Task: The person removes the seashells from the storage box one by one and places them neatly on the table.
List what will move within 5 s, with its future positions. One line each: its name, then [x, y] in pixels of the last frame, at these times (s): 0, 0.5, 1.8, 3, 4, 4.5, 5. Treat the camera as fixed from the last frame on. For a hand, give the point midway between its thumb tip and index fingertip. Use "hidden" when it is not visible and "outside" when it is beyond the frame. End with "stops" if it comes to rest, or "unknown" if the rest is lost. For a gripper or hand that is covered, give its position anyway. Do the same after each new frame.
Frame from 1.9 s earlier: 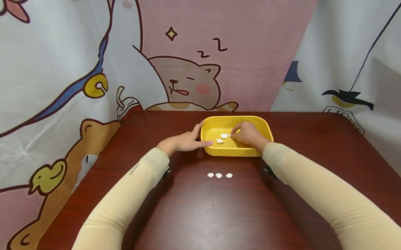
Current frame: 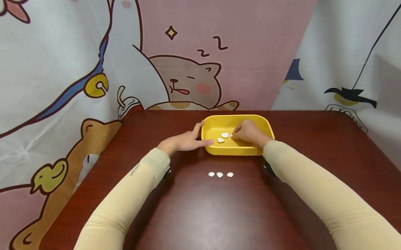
small white seashell: [231, 135] [232, 136] [253, 162] [257, 171] [247, 175] [239, 175] [240, 175]
right hand: [236, 138] [237, 139] [258, 165] [262, 174] [252, 177] [244, 178] [245, 178]

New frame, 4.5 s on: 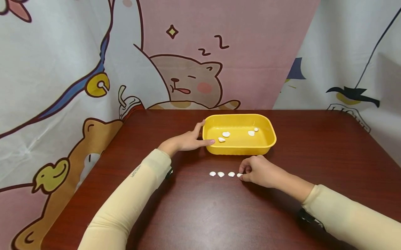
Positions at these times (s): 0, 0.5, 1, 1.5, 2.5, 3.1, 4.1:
right hand: [245, 178] [247, 177] [248, 175] [252, 137] [257, 124] [235, 130] [231, 135]

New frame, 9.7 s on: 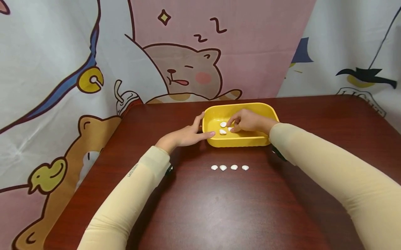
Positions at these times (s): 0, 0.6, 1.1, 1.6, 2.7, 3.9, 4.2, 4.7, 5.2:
small white seashell: [230, 129] [232, 128] [234, 126] [249, 132] [252, 166] [258, 168] [259, 170] [256, 169] [255, 169]
right hand: [233, 129] [236, 130] [237, 127] [252, 135] [256, 167] [261, 167] [261, 170] stops

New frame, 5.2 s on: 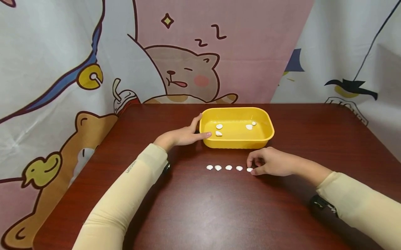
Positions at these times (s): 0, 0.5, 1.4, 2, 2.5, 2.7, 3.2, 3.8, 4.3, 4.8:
small white seashell: [219, 133] [219, 133] [219, 133] [219, 133] [219, 133] [219, 133] [230, 133] [231, 132] stops
right hand: [255, 172] [254, 163] [267, 123] [265, 125] stops

